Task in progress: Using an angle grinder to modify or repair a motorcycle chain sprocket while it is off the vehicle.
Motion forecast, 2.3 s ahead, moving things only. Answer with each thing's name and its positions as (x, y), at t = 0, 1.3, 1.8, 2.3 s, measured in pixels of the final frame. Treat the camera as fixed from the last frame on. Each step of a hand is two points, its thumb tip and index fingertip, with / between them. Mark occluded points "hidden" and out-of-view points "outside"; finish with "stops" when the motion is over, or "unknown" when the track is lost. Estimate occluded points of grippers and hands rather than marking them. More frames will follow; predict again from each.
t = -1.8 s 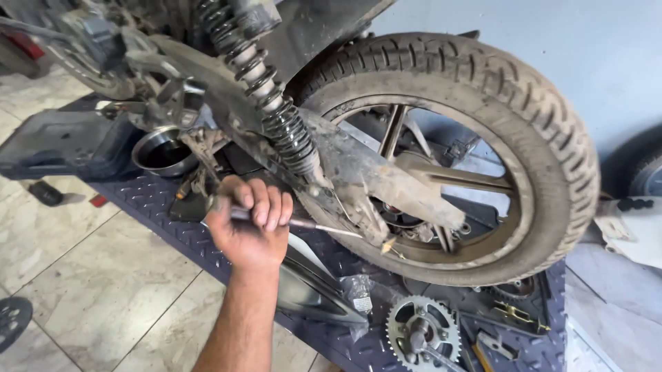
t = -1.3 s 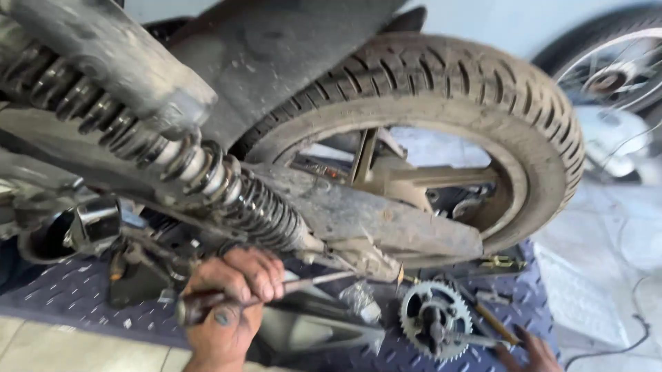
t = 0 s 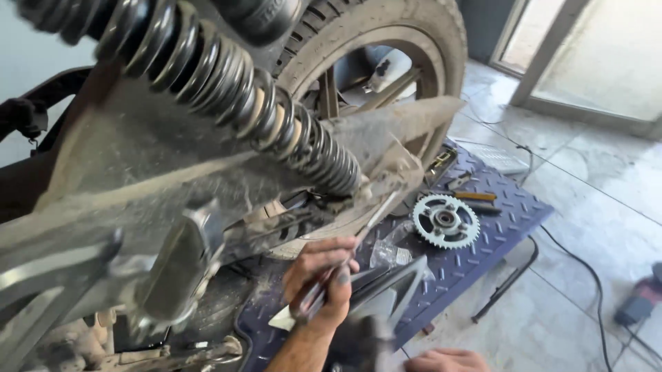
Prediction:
red-handled screwdriver: (343, 256) (327, 255) (352, 272) (358, 263)
left hand: (344, 263)/(340, 252) (332, 249)/(327, 245) (367, 281)/(358, 273) (363, 281)/(363, 272)

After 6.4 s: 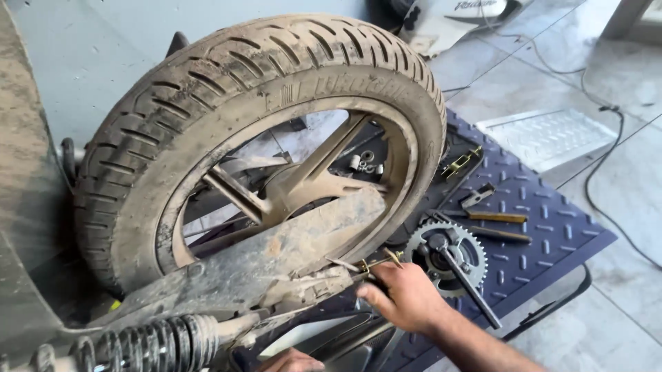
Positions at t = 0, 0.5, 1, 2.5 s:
red-handled screwdriver: (357, 270) (389, 300) (439, 219) hidden
gold chain adjuster bracket: (376, 265) (394, 276) (388, 260) (375, 273)
right hand: (358, 292)/(377, 282) (387, 305)/(406, 302) (432, 251)/(420, 239) (390, 276)/(387, 263)

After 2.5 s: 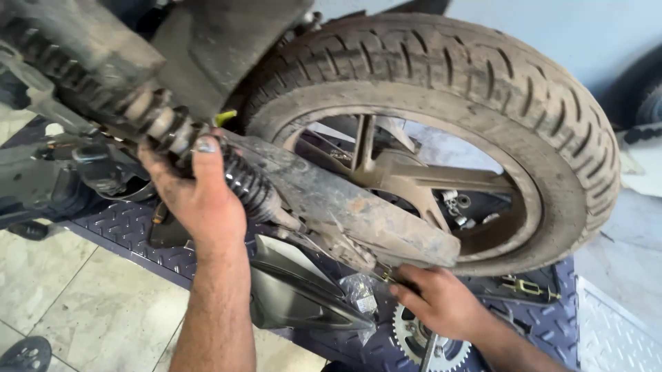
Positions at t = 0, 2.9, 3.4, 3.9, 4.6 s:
gold chain adjuster bracket: (387, 277) outside outside outside outside
left hand: (204, 142)/(152, 120) outside outside outside outside

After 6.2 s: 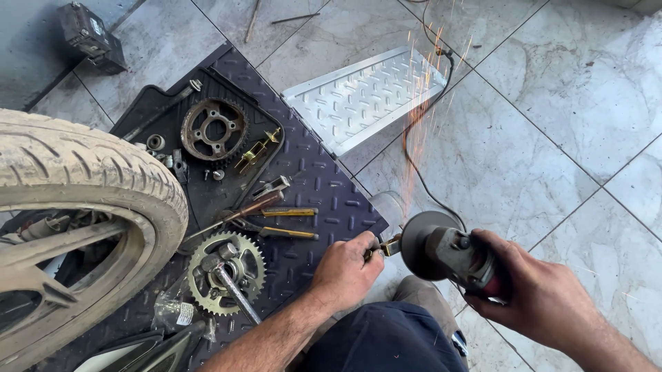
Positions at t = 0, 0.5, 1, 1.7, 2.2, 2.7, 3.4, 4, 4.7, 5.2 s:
gold chain adjuster bracket: (390, 246) (388, 246) (387, 246) (395, 240) (379, 233) (374, 227) (268, 281) (239, 294) stops
angle grinder: (462, 259) (462, 258) (465, 259) (494, 257) (504, 288) (467, 273) (433, 266) (283, 294) (281, 293) (271, 295)
left hand: (380, 254)/(377, 254) (377, 256)/(375, 254) (377, 256)/(373, 254) (369, 254)/(367, 252) (361, 245)/(359, 247) (361, 239)/(355, 237) (259, 308)/(257, 308) (228, 310)/(230, 299) (231, 306)/(236, 293) (231, 308)/(235, 294)
right hand: (473, 300)/(480, 235) (471, 297)/(471, 229) (475, 298)/(472, 228) (497, 297)/(508, 228) (496, 317)/(526, 261) (454, 293)/(478, 243) (434, 295)/(444, 239) (304, 320)/(276, 265) (302, 314)/(265, 265) (293, 315)/(256, 268)

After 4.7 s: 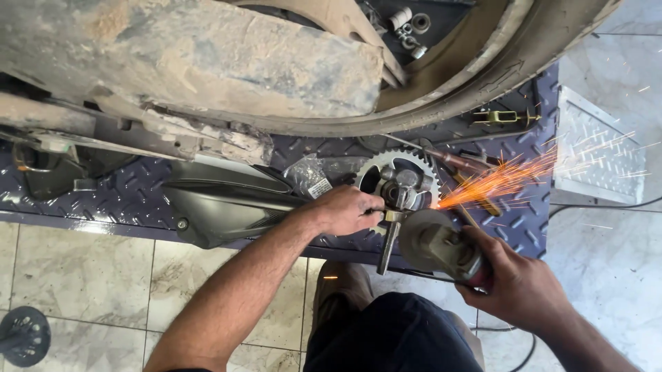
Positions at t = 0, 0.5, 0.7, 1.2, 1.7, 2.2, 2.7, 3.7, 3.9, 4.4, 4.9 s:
angle grinder: (456, 255) (443, 247) (450, 247) (469, 254) (460, 252) (450, 249) (440, 246) (443, 238) (442, 235) (438, 239) (464, 251)
right hand: (457, 287)/(467, 222) (446, 281)/(455, 216) (453, 281)/(464, 215) (471, 287)/(488, 222) (464, 287)/(478, 221) (457, 284)/(472, 223) (445, 280)/(452, 210) (452, 275)/(449, 198) (452, 272)/(453, 202) (446, 272)/(445, 204) (470, 287)/(482, 217)

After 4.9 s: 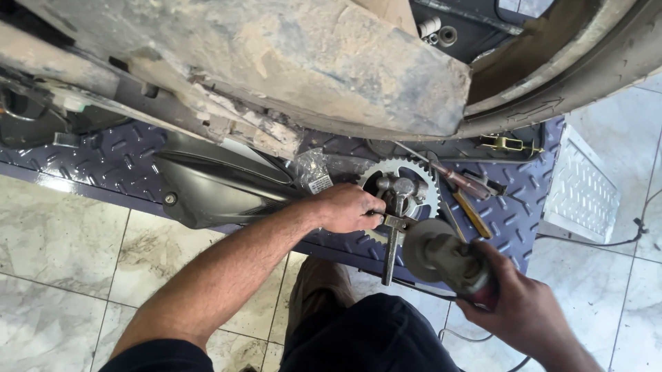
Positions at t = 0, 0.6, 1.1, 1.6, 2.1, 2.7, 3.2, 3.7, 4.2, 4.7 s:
angle grinder: (458, 267) (447, 266) (444, 262) (443, 262) (441, 262) (438, 266) (452, 264) (445, 261) stops
right hand: (458, 303)/(481, 237) (449, 298)/(464, 235) (444, 298)/(465, 233) (444, 300)/(459, 231) (442, 297)/(461, 234) (445, 302)/(460, 236) (452, 297)/(470, 237) (447, 295)/(460, 232) stops

